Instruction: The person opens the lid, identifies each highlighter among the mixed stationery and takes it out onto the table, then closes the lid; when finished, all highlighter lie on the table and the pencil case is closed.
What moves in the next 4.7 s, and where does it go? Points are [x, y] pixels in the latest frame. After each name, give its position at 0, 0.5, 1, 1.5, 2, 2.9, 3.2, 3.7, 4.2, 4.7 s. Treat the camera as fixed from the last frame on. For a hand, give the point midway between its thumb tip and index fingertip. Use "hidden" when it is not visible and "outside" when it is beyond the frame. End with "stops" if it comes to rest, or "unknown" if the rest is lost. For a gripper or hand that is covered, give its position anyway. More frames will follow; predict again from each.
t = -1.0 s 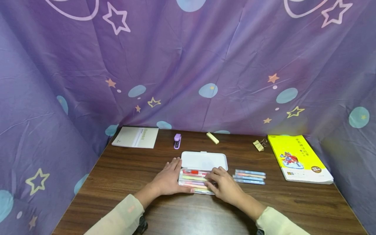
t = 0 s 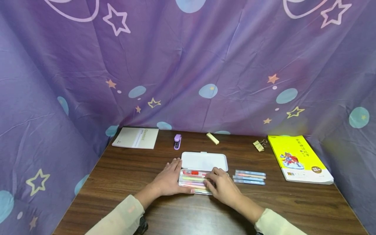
light green highlighter: [196, 180] [196, 180] [196, 179] [196, 179] [200, 177] [220, 175] [233, 176] [246, 180] [248, 184] [248, 185]
right hand: [210, 179] [204, 179] [196, 178] [198, 177] [203, 174] [223, 175] [234, 175] [248, 179] [249, 182] [249, 183]

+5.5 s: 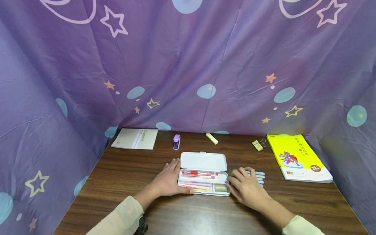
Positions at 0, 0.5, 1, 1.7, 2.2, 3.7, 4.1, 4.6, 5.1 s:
pale orange highlighter: [195, 187] [195, 187] [195, 187] [195, 187] [195, 187] [201, 180] [212, 180] [230, 180] [244, 183]
right hand: [231, 181] [216, 183] [213, 185] [206, 183] [201, 184] [208, 177] [218, 176] [236, 178] [248, 183]

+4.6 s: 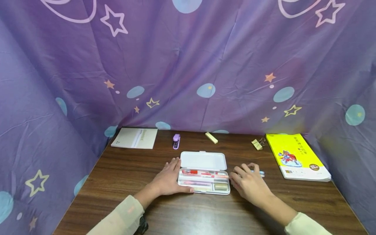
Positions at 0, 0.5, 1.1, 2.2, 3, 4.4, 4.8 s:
pale orange highlighter: [229, 179] [244, 182] [247, 183] stops
right hand: [235, 177] [247, 182] [251, 185] [247, 185] [218, 184] [206, 184] [206, 182]

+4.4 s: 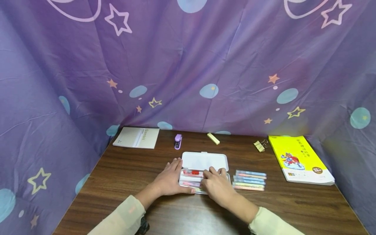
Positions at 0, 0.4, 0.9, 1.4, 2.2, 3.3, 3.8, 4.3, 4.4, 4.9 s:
pink-purple highlighter: [196, 184] [196, 184] [196, 184] [197, 183] [203, 179] [231, 181] [244, 186] [249, 189] stops
right hand: [207, 185] [207, 183] [207, 181] [202, 182] [209, 177] [239, 181] [250, 185] [257, 189] stops

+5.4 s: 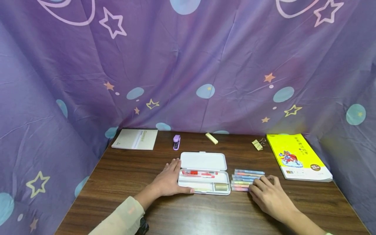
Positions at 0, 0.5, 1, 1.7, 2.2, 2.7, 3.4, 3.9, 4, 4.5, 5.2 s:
pale yellow highlighter: [196, 190] [196, 190] [196, 190] [196, 190] [196, 190] [196, 190] [196, 189] [195, 184] [196, 184] [197, 182] [206, 179]
right hand: [254, 189] [251, 189] [233, 183] [210, 187] [207, 189] [207, 189] [203, 187] [200, 183] [199, 183] [202, 180] [212, 178]

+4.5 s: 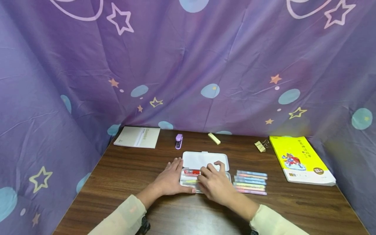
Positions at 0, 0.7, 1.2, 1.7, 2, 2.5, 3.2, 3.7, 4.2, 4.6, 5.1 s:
pale yellow highlighter: [199, 182] [209, 179] [220, 180] [234, 185] [241, 187] [249, 191] [251, 195] stops
right hand: [204, 181] [215, 178] [226, 180] [239, 183] [247, 187] [255, 191] [257, 194] [257, 194] [254, 194] [243, 179] [227, 158]

